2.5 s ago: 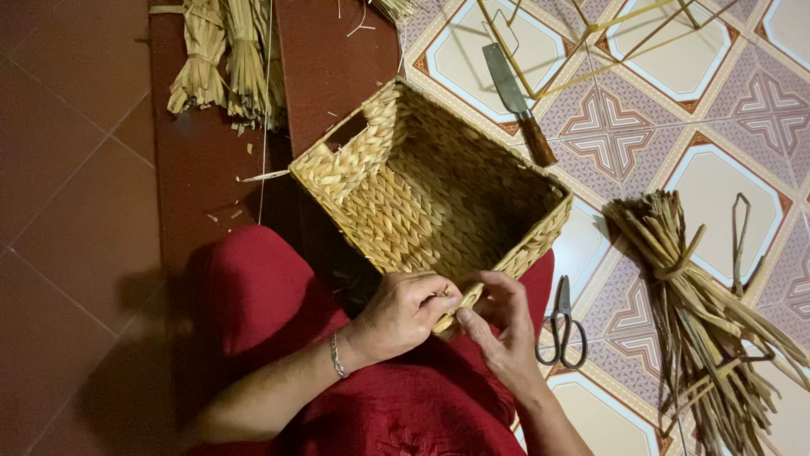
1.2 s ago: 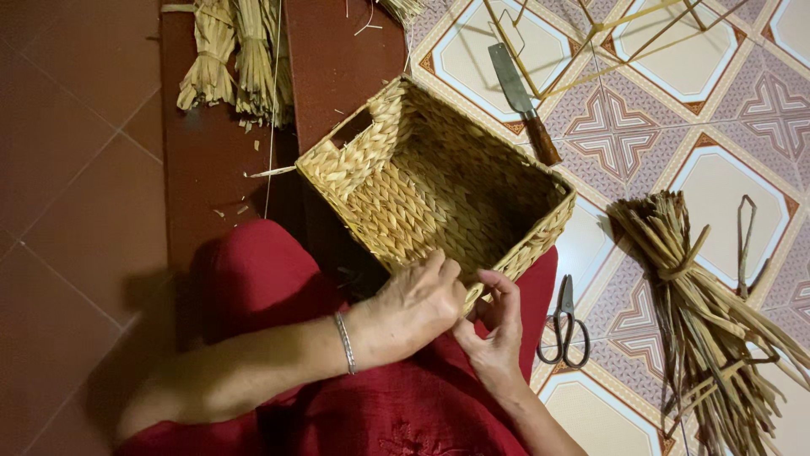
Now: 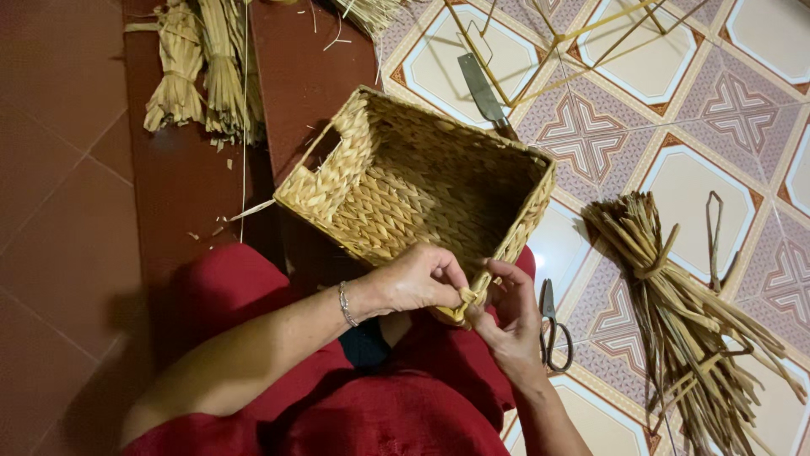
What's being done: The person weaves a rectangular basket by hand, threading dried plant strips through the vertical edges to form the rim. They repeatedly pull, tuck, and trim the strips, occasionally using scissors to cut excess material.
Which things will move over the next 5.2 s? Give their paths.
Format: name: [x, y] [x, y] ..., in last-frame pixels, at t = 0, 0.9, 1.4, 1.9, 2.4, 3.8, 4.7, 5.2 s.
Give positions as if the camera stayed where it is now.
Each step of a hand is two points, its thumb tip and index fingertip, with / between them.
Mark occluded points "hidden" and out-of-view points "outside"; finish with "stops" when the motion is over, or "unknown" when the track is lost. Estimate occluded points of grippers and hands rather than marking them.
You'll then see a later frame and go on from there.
woven rectangular basket: [418, 196] [416, 196] [414, 198] [424, 197] [431, 203] [425, 203] [433, 215] [433, 215]
tied bundle of thick brown dried stalks: [683, 310] [683, 310] [683, 310] [683, 310] [683, 310] [715, 222] [621, 208] [607, 197]
left hand: [460, 302]/[462, 292] [463, 297]/[464, 290] [461, 303]/[452, 298] [459, 310]/[461, 292] [448, 307]/[445, 292] [445, 306]/[444, 293] [563, 260]/[567, 256] [617, 205]/[617, 181]
right hand: [471, 309]/[491, 268] [470, 309]/[476, 304] [485, 331]/[478, 324] [459, 315]/[477, 337] [573, 298]/[560, 304] [669, 257]/[692, 256] [625, 287]/[602, 276] [612, 298]/[596, 281]

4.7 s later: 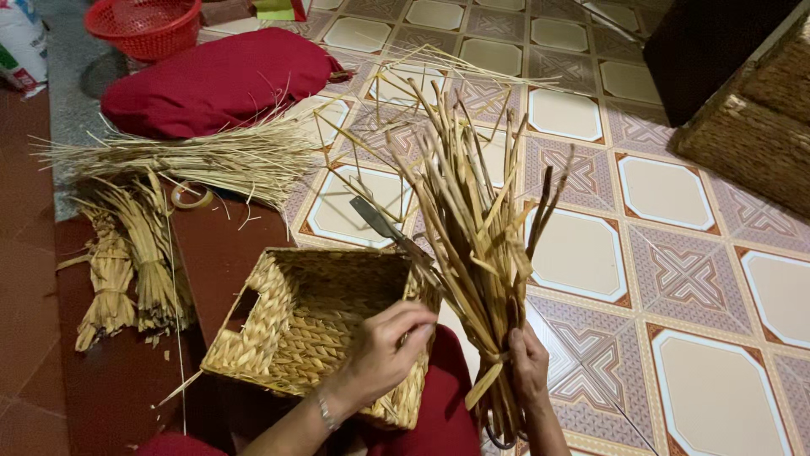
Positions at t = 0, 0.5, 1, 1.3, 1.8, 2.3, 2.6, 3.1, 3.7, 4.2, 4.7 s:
tied bundle of thick brown dried stalks: [483, 272] [462, 269] [450, 278] [461, 282] [450, 279] [448, 278] [450, 279] [448, 276] [456, 277] [465, 276] [468, 274]
left hand: [426, 328]/[431, 324] [448, 274]/[445, 258] [430, 267]/[425, 279] [423, 268]/[429, 269] [449, 273]/[427, 260] [443, 289]/[433, 268] [442, 286]/[444, 279] [439, 287]/[444, 286] [436, 278]/[430, 259] [437, 287]/[422, 298] [440, 297]/[437, 307]
right hand: [516, 332]/[500, 330] [502, 346]/[490, 337] [491, 344]/[489, 331] [501, 333]/[493, 328] [492, 340]/[487, 331] [493, 331]/[480, 328] [491, 332]/[478, 329] [486, 334]/[477, 325] [488, 330]/[483, 323] [501, 324]/[492, 317] [500, 325]/[491, 317]

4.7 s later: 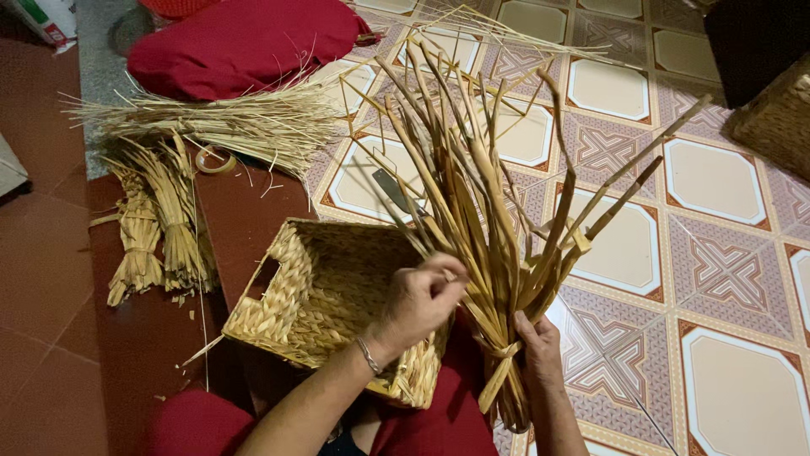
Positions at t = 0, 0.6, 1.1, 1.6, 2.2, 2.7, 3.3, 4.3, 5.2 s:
tied bundle of thick brown dried stalks: [491, 260] [484, 266] [486, 266] [485, 266] [481, 271] [489, 276] [481, 268] [594, 299] [545, 302]
single dried plant strip: hidden hidden hidden hidden hidden hidden [434, 226] [294, 214] [257, 319]
left hand: [460, 281]/[457, 292] [461, 268]/[455, 273] [465, 278]/[464, 272] [463, 270]/[453, 256] [440, 259]/[443, 261] [451, 256]/[446, 253] [417, 217]/[412, 211] [220, 203]/[235, 209] [164, 357]/[231, 369]
right hand: [521, 314]/[512, 305] [517, 321]/[505, 312] [517, 318]/[504, 310] [514, 319]/[502, 310] [496, 335]/[496, 315] [503, 337]/[500, 308] [484, 346]/[494, 306] [612, 326]/[631, 314] [385, 256]/[372, 248]

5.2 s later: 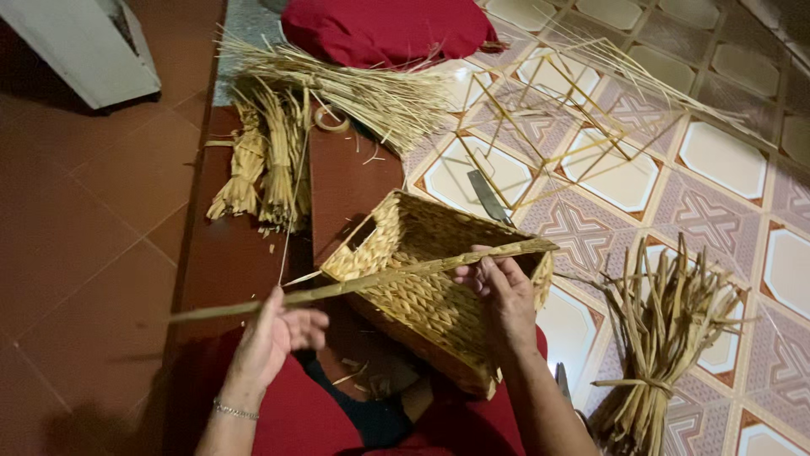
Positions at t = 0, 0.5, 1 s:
single dried plant strip: [361, 282] [401, 281] [408, 299]
left hand: [275, 289]/[321, 320] [382, 295]/[379, 279] [396, 321]/[386, 322]
right hand: [490, 262]/[478, 251] [437, 272]/[426, 260] [433, 281]/[431, 270]

